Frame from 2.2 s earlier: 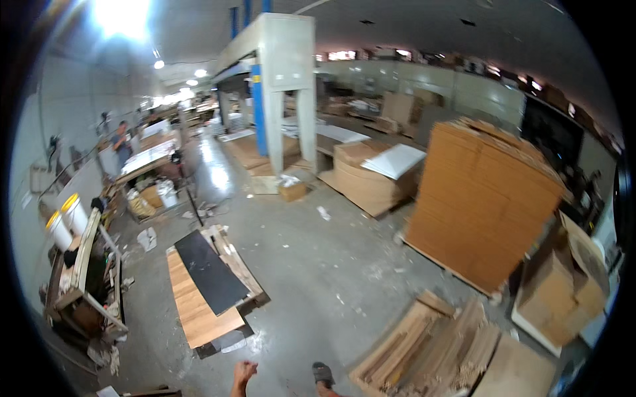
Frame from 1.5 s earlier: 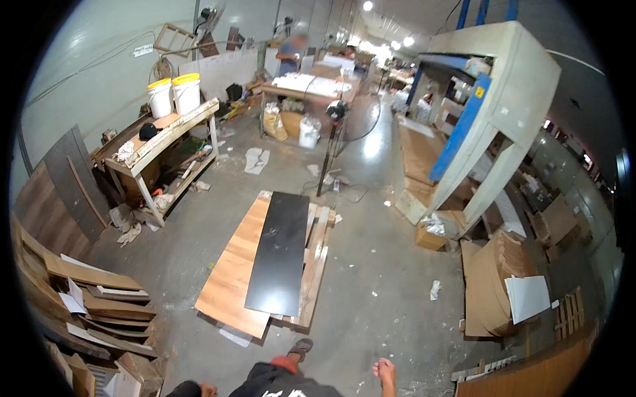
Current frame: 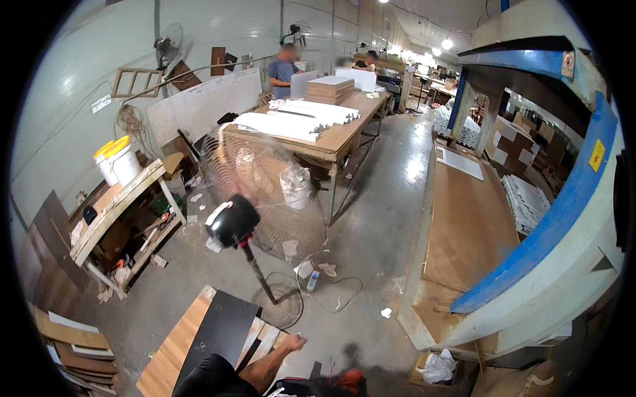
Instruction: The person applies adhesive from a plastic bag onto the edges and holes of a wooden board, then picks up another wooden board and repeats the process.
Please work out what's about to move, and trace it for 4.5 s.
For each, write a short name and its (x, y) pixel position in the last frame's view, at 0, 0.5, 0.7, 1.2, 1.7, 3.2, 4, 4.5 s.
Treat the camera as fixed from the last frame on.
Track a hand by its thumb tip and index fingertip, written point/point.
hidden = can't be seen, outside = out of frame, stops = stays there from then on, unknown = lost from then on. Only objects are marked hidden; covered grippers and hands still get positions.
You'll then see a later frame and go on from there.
left hand: (306, 340)/(300, 341) (334, 305)/(330, 305) (330, 295)/(328, 300) (369, 195)/(366, 197) (363, 195)/(361, 197) (379, 147)/(381, 149) (384, 139)/(385, 141) (382, 132)/(382, 135)
right hand: (382, 389)/(383, 387) (420, 315)/(418, 317) (437, 259)/(435, 260) (421, 247)/(420, 251) (420, 204)/(419, 207) (401, 132)/(401, 134) (373, 110)/(371, 108) (377, 106)/(376, 106)

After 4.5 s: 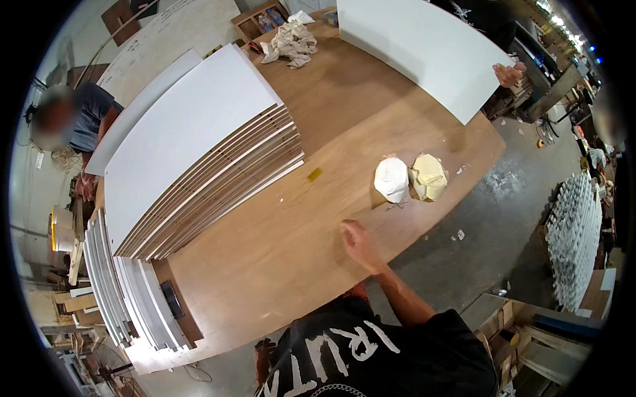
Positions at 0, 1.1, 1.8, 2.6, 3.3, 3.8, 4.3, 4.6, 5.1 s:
white wooden board with drilled holes: (184, 139) (184, 139) (177, 132) (192, 139) (202, 143) (240, 204) (251, 241) (263, 275) (245, 324)
left hand: (266, 339)/(269, 340) (270, 340)/(278, 342) (118, 236)/(112, 240) (131, 249)/(131, 257) (120, 240)/(127, 245) (138, 306)/(154, 306) (150, 328)/(157, 314) (159, 344)/(158, 335) (136, 387)/(147, 377)
right hand: (346, 231)/(345, 224) (189, 188)/(181, 163) (194, 182)/(193, 156) (294, 94)/(312, 85) (291, 83)/(315, 89) (355, 146)/(357, 145) (372, 178)/(371, 169) (399, 178)/(392, 162) (416, 220)/(396, 231)

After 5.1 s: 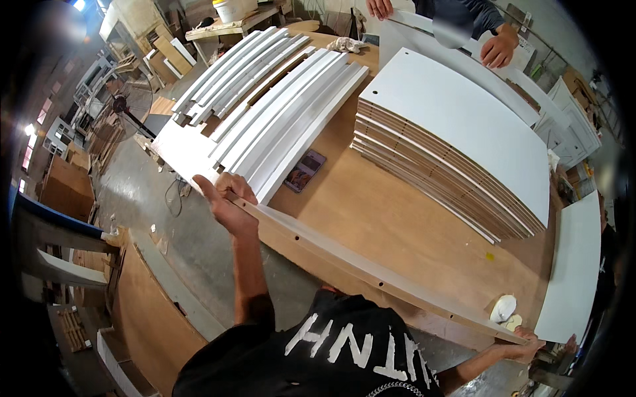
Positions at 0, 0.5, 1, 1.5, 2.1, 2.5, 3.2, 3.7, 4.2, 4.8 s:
white wooden board with drilled holes: (358, 273) (404, 272) (418, 269) (415, 275) (412, 277) (416, 268) (399, 254) (412, 260) (406, 226) (416, 221)
left hand: (194, 183)/(233, 198) (236, 157)/(251, 158) (238, 157)/(255, 150) (238, 160)/(256, 155) (237, 163)/(256, 160) (223, 155)/(238, 160) (254, 152)/(272, 153) (257, 149)/(272, 150) (288, 121)/(303, 121) (383, 139)/(361, 149)
right hand: (540, 342)/(526, 338) (537, 324)/(527, 327) (534, 326)/(532, 318) (531, 326)/(531, 317) (531, 329)/(528, 320) (544, 323)/(541, 318) (537, 311)/(534, 303) (537, 308)/(536, 301) (555, 295)/(559, 284) (230, 369)/(209, 346)

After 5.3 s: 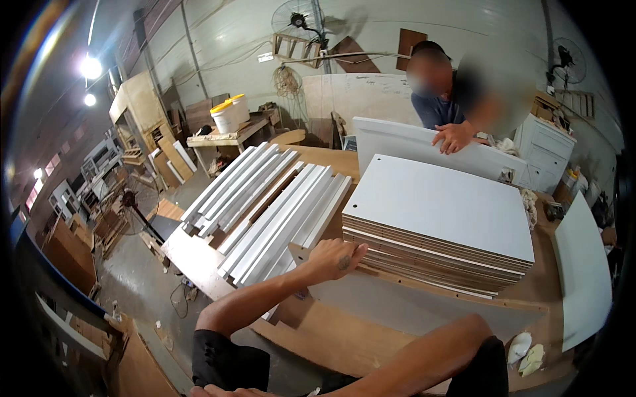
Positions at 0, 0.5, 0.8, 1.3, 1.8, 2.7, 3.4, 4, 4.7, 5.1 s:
white wooden board with drilled holes: (412, 305) (416, 303) (416, 301) (385, 295) (363, 279) (387, 302) (384, 307) (435, 346) (347, 321) (339, 329)
left hand: (367, 247)/(345, 262) (367, 247)/(346, 258) (362, 250)/(347, 255) outside/(498, 386) outside (387, 302)/(388, 292) (296, 242)/(307, 246) (257, 247)/(266, 244) (242, 237)/(239, 229) (228, 235)/(234, 232)
right hand: outside outside (367, 313)/(364, 285) (438, 274)/(439, 269) (439, 271)/(441, 268) (452, 275)/(455, 268) (557, 313)/(559, 306) (532, 352)/(525, 348) (530, 352)/(532, 359) (535, 358)/(533, 365)

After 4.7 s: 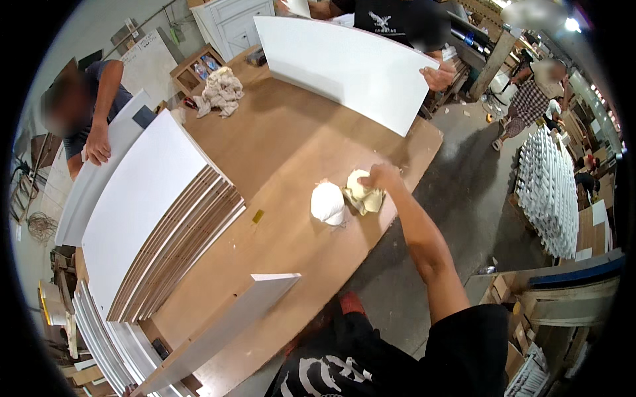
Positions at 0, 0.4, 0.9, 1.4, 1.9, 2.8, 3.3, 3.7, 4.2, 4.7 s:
white wooden board with drilled holes: (221, 330) (225, 341) (234, 313) (235, 305) (214, 327) (228, 344) (228, 352) stops
plastic bag of pale yellow adhesive: (364, 191) (364, 193) (428, 186) outside outside (128, 363) (129, 370) (131, 373) stops
left hand: (129, 386)/(125, 383) (127, 396)/(127, 388) (127, 388)/(126, 380) (134, 383)/(135, 375) (138, 386)/(142, 377) (145, 387)/(142, 381) (156, 395)/(144, 386) (160, 396)/(144, 392) outside/(156, 391) outside/(156, 394)
right hand: (360, 181)/(375, 179) (373, 181)/(381, 185) (462, 184)/(442, 165) outside/(246, 350) outside/(128, 370) (130, 360)/(128, 331) (128, 363)/(124, 337) (132, 365)/(125, 345) stops

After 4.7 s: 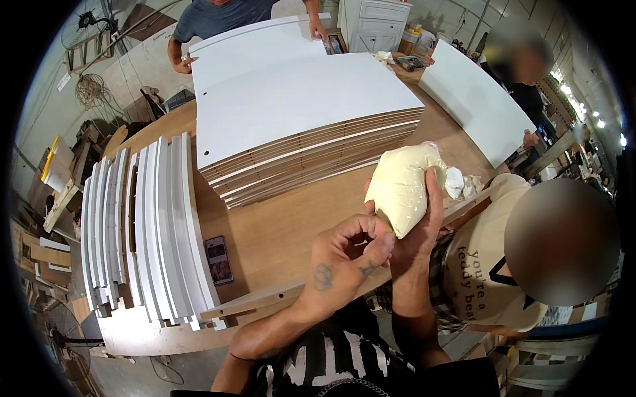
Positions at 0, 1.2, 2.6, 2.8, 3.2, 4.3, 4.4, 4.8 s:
plastic bag of pale yellow adhesive: (404, 187) (395, 166) (407, 183) (406, 183) (409, 190) (399, 179) (401, 178) (410, 181)
left hand: (389, 240)/(390, 239) (240, 309)/(232, 303) (369, 245)/(366, 234) (363, 241)/(364, 230) (371, 250)/(370, 241) (182, 361)/(192, 365) (195, 357)/(209, 358) (221, 346)/(229, 337)
right hand: (437, 170)/(401, 154) (418, 160)/(408, 146) (381, 195)/(429, 163) (401, 179)/(435, 153) (436, 179)/(415, 155) (431, 165)/(408, 146) (430, 164)/(408, 147) (437, 168)/(417, 152)

